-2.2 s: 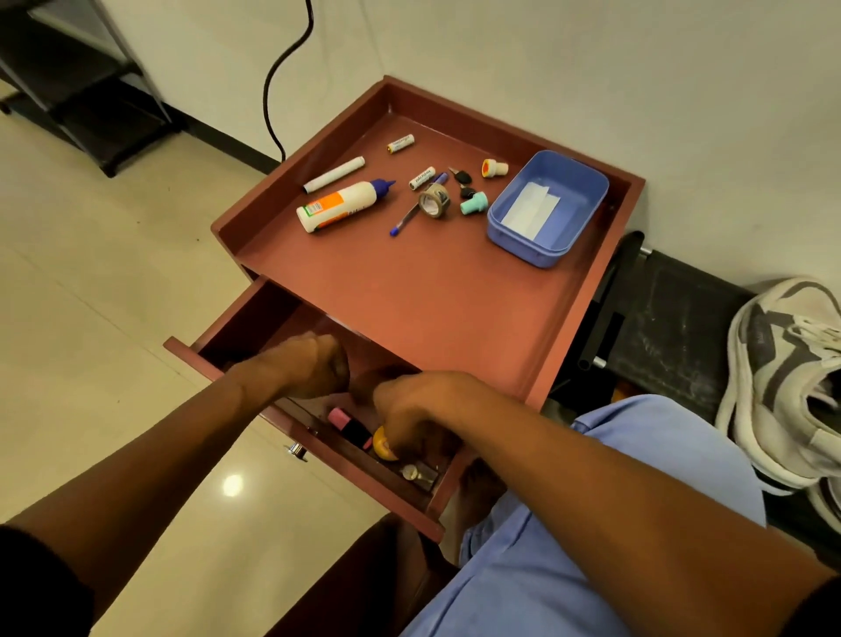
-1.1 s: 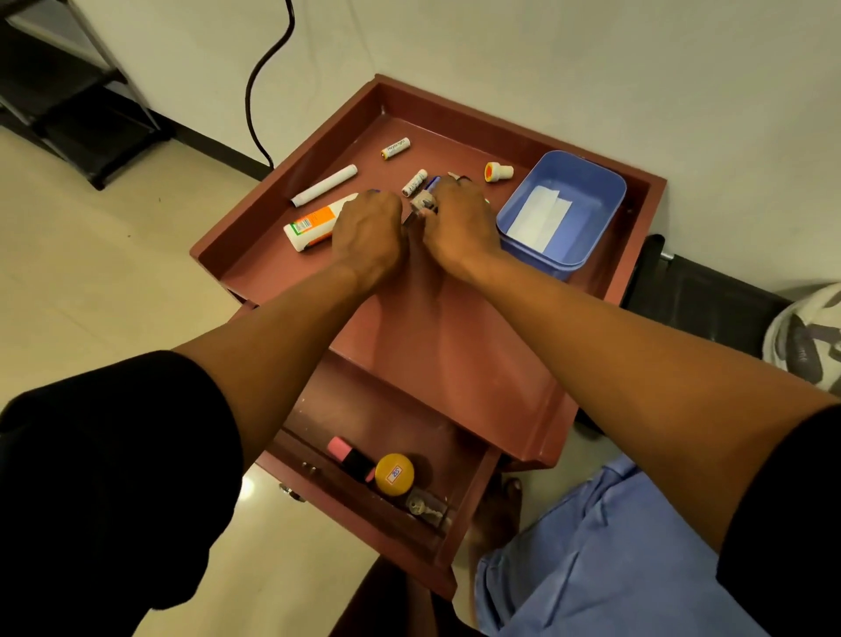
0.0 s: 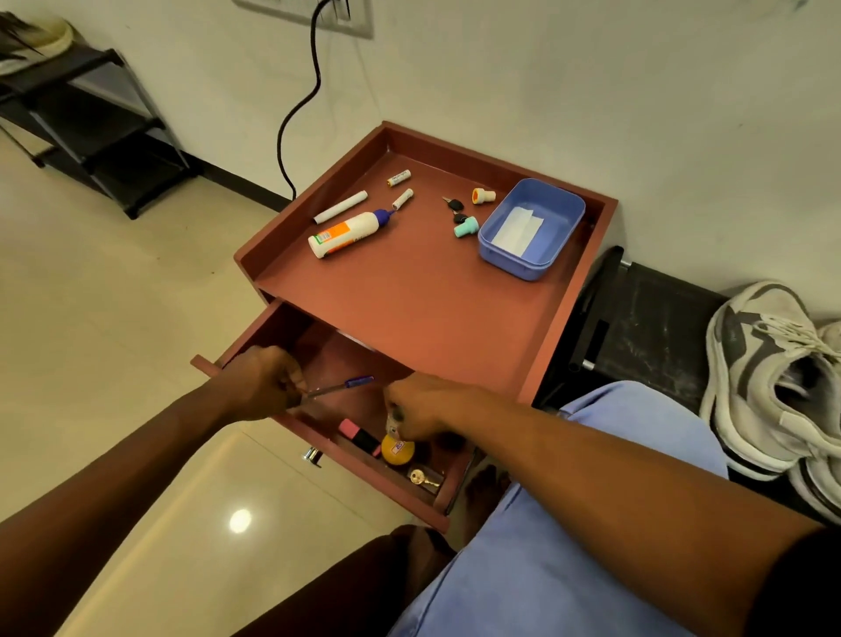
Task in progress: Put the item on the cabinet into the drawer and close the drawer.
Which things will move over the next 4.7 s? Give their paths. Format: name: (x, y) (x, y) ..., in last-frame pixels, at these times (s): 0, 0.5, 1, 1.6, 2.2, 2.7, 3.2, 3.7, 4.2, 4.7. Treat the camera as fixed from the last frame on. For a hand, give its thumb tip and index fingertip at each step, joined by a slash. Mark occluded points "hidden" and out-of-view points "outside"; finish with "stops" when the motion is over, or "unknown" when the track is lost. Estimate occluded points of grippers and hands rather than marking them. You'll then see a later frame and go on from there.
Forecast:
blue ballpoint pen: (328, 390) (339, 387) (316, 410) (317, 418) (311, 414) stops
small tape roll: (394, 423) hidden hidden (442, 457) stops
white glue bottle with blue cap: (347, 232) (347, 232) (347, 232) (347, 232) (347, 232) (347, 232) (355, 231) (421, 273) (398, 284) (400, 291)
left hand: (294, 398)/(304, 399) (305, 364)/(318, 353) (297, 378)/(311, 365) (302, 398)/(313, 395) (348, 369)/(355, 364) (354, 250)/(343, 218) (350, 253)/(334, 228) (412, 301)/(408, 284) (357, 219)/(348, 197) (348, 223)/(346, 214)
right hand: (401, 429)/(404, 416) (416, 417)/(402, 394) (419, 425)/(411, 414) (439, 451)/(434, 441) (417, 421)/(413, 412) (407, 317)/(406, 284) (410, 314)/(415, 282) (417, 253)/(424, 267) (399, 249)/(408, 263) (400, 254)/(404, 272)

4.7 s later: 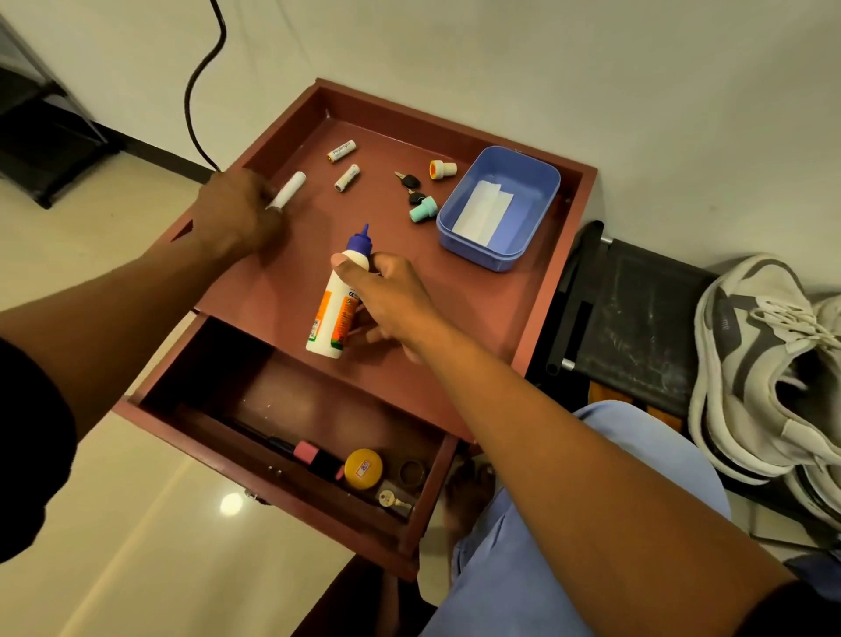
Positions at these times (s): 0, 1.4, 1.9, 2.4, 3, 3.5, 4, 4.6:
white glue bottle with blue cap: (339, 301) (308, 389) (285, 397) (262, 411) (271, 397) stops
white marker: (280, 198) (254, 427) (247, 423) stops
left hand: (276, 214)/(274, 202) (232, 419)/(254, 420) (226, 395)/(229, 375) (215, 396)/(213, 379) (236, 382)/(253, 371) (320, 284)/(325, 276) (339, 186)/(332, 174) (351, 167)/(339, 179)
right hand: (334, 257)/(344, 275) (304, 415)/(313, 374) (295, 417)/(297, 390) (293, 445)/(280, 409) (306, 426)/(291, 405) (379, 304)/(379, 269) (407, 223)/(400, 198) (402, 198)/(402, 198)

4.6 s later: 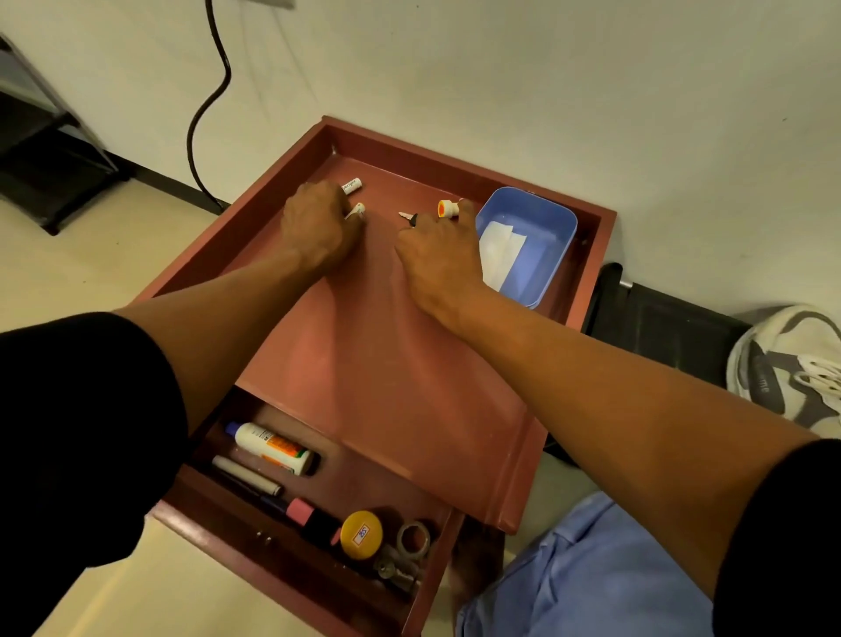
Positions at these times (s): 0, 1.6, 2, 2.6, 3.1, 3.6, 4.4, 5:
white battery: (355, 213) hidden hidden (315, 508) stops
white battery: (348, 188) (348, 188) (348, 188) (348, 188) (348, 188) (348, 188) (350, 192) (288, 301)
white and orange cap: (448, 209) (448, 209) (448, 209) (448, 209) (448, 209) (448, 209) (443, 210) (346, 291)

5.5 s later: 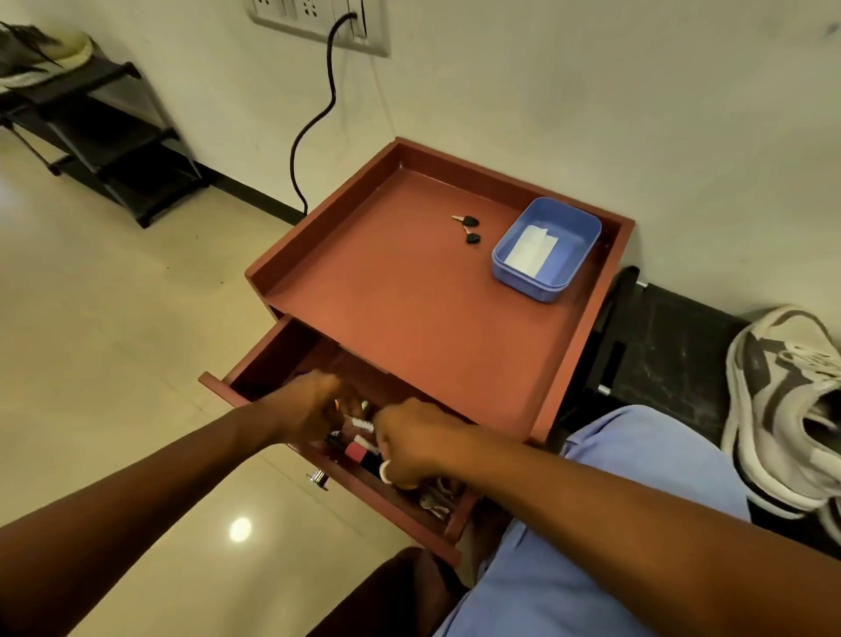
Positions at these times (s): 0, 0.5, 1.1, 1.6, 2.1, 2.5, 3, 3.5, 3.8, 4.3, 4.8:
small tape roll: (448, 486) (448, 486) (448, 486) (448, 486) (424, 436) stops
white battery: (360, 424) (367, 431) (373, 439) stops
white and orange cap: (386, 472) (395, 455) (402, 440) stops
black-headed key: (472, 236) (472, 236) (472, 236) (472, 236) (472, 236) (472, 236) (472, 236) (472, 236) (472, 236) (470, 244) (431, 296)
left hand: (330, 418)/(355, 410) (352, 437)/(370, 423) (353, 432)/(371, 416) (372, 426)/(384, 416) (368, 410)/(378, 406) (364, 399)/(373, 396) (383, 335)/(388, 327) (451, 250)/(458, 238) (468, 236)/(479, 231) (468, 241)/(467, 233) (438, 297)/(434, 292)
right hand: (394, 463)/(395, 452) (420, 459)/(403, 438) (403, 436)/(397, 421) (429, 438)/(431, 425) (425, 423)/(426, 407) (422, 446)/(426, 432) (415, 365)/(408, 364) (488, 207)/(481, 198) (474, 210)/(479, 203) (476, 210)/(477, 199) (459, 227)/(458, 226)

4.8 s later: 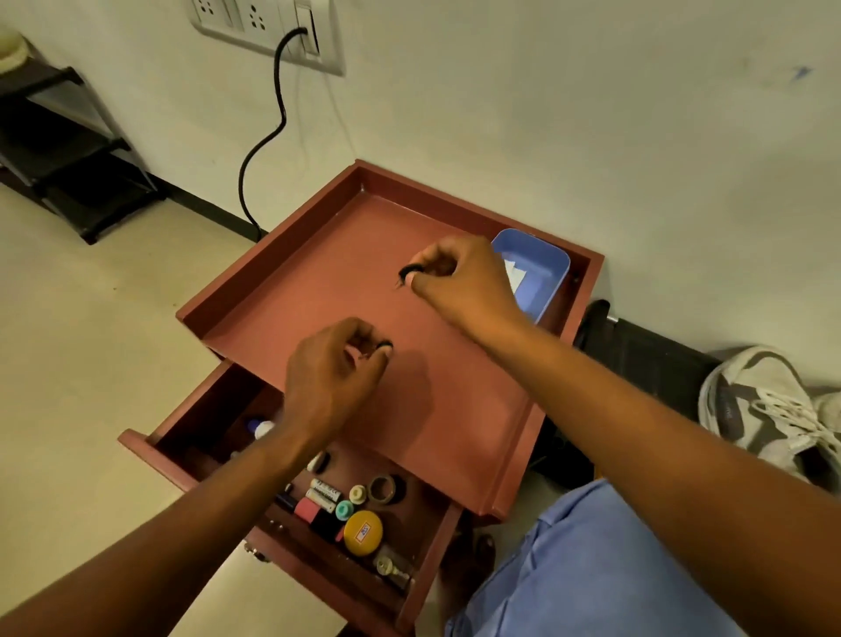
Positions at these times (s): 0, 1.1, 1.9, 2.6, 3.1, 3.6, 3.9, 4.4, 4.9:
black-headed key: (382, 347) (321, 466) (344, 481) hidden hidden hidden hidden hidden hidden
brass key: (389, 567) (389, 567) (389, 567) (389, 567) (389, 567) (389, 567) (401, 553) (421, 530) hidden
left hand: (390, 347)/(385, 343) (327, 473)/(316, 465) (329, 483)/(336, 467) (326, 493)/(327, 467) (326, 487)/(322, 471) (326, 484)/(322, 468) stops
right hand: (412, 273)/(410, 271) (385, 525)/(387, 531) (348, 503)/(346, 472) unknown

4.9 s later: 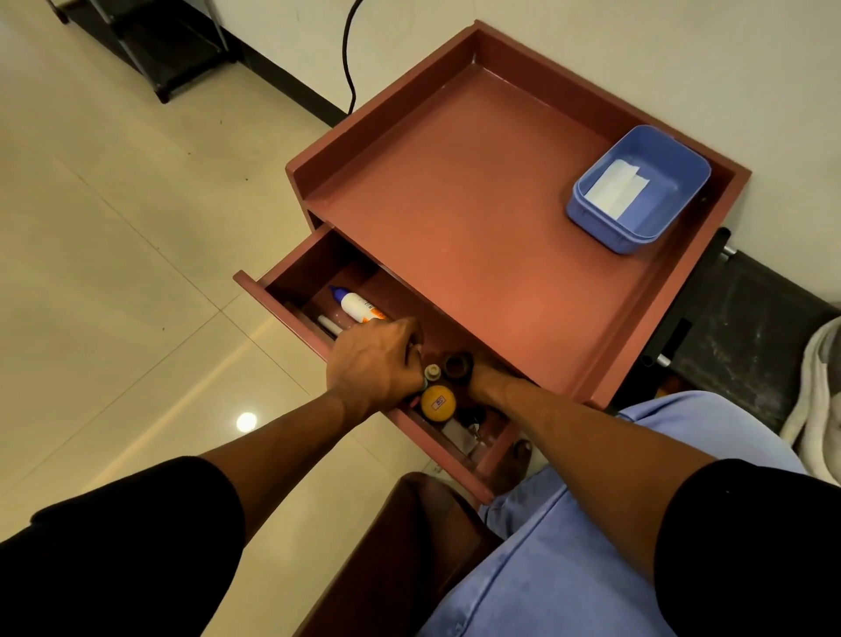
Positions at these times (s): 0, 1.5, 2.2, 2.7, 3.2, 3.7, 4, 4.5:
red-brown drawer with metal knob: (386, 355) (386, 355) (393, 359) (402, 350) (417, 326) (424, 320) (428, 315) (435, 312)
left hand: (416, 351)/(409, 341) (342, 389)/(425, 256) (346, 388)/(428, 258) (358, 365)/(438, 253) (382, 329)/(442, 253) (402, 320)/(442, 258) (406, 309)/(433, 258) (412, 300)/(430, 262)
right hand: (465, 362)/(465, 376) (447, 426)/(496, 309) (427, 450)/(496, 315) (439, 436)/(489, 316) (472, 406)/(483, 329) (491, 375)/(502, 316) (498, 364)/(499, 311) (500, 356)/(502, 313)

